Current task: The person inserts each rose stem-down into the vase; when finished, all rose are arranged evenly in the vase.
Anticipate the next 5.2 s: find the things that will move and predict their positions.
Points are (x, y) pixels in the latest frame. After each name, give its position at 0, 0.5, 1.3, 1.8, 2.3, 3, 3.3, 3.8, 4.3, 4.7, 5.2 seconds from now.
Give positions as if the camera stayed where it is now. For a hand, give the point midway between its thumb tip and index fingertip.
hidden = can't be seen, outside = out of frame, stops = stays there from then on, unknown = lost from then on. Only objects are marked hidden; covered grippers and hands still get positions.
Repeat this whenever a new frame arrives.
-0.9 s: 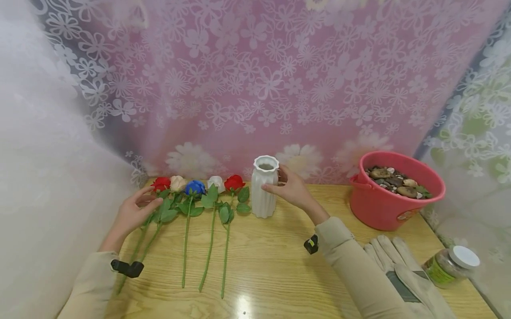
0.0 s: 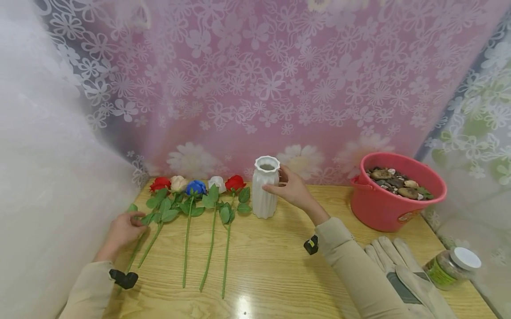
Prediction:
red rose: (155, 200) (151, 202) (146, 184) (152, 162) (166, 143) (167, 123) (167, 129) (166, 123) (182, 120) (198, 125) (217, 123)
left hand: (153, 221) (149, 224) (150, 205) (160, 186) (179, 166) (195, 145) (196, 141) (199, 133) (214, 131) (230, 138) (242, 139)

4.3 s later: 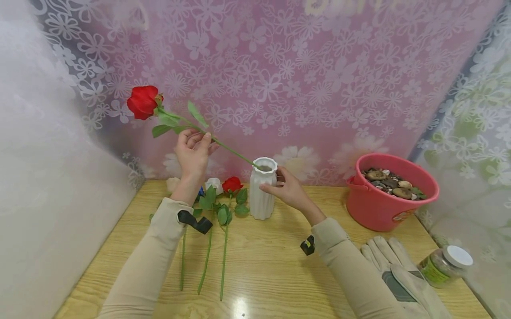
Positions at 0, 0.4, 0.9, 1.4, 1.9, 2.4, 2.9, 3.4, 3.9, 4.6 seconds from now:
red rose: (180, 121) (196, 126) (214, 125) (235, 129) (248, 134) (255, 139) stops
left hand: (212, 133) (227, 139) (240, 141) (255, 149) (264, 155) (267, 159) (265, 160) (250, 165) (215, 176) (178, 195)

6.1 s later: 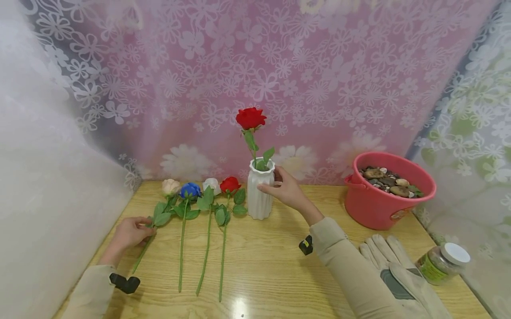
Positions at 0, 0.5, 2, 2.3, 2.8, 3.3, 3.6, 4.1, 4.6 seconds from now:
peach rose: (162, 212) (158, 212) (143, 171) (151, 162) (159, 151) (172, 142) (179, 134) (198, 128) (218, 130)
left hand: (160, 225) (160, 226) (167, 183) (180, 176) (191, 160) (204, 152) (212, 146) (229, 144) (245, 148)

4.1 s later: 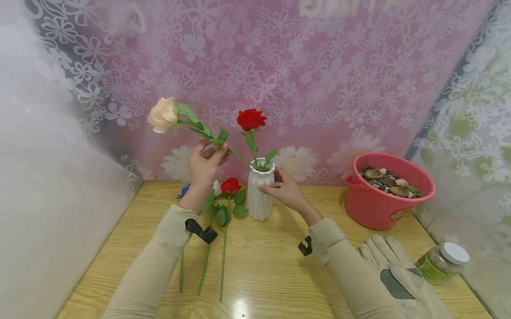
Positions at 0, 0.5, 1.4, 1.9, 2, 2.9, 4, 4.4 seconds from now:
peach rose: (200, 129) (219, 131) (243, 142) (248, 147) (251, 148) (253, 151) stops
blue rose: (184, 192) (184, 192) (184, 192) (184, 192) (184, 192) (184, 192) (184, 192) (186, 213)
left hand: (229, 145) (245, 148) (261, 161) (261, 162) (261, 159) (233, 174) (187, 211) (189, 218)

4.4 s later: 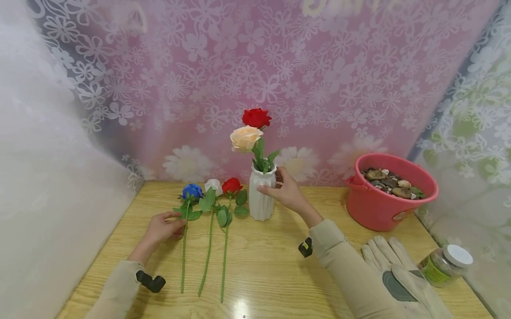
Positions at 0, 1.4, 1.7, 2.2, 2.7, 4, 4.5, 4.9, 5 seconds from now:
blue rose: (188, 214) (176, 180) (175, 168) (165, 159) (167, 150) (196, 135) (214, 135) (227, 139) (229, 140)
left hand: (190, 218) (184, 189) (186, 178) (185, 166) (189, 154) (219, 143) (235, 146) (245, 151) (247, 152)

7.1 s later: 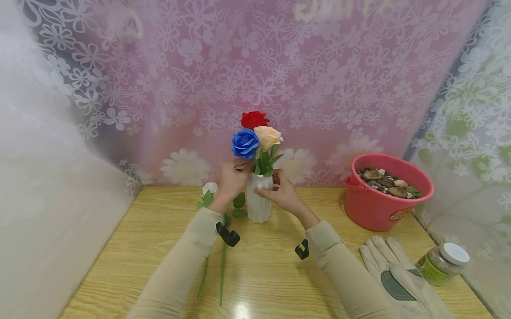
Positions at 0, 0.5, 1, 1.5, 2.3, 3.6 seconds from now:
white rose: (208, 197) (208, 197) (208, 197) (208, 197) (209, 214) (201, 188)
left hand: (260, 162) (256, 163) (239, 176) (217, 197) (216, 222) (208, 197)

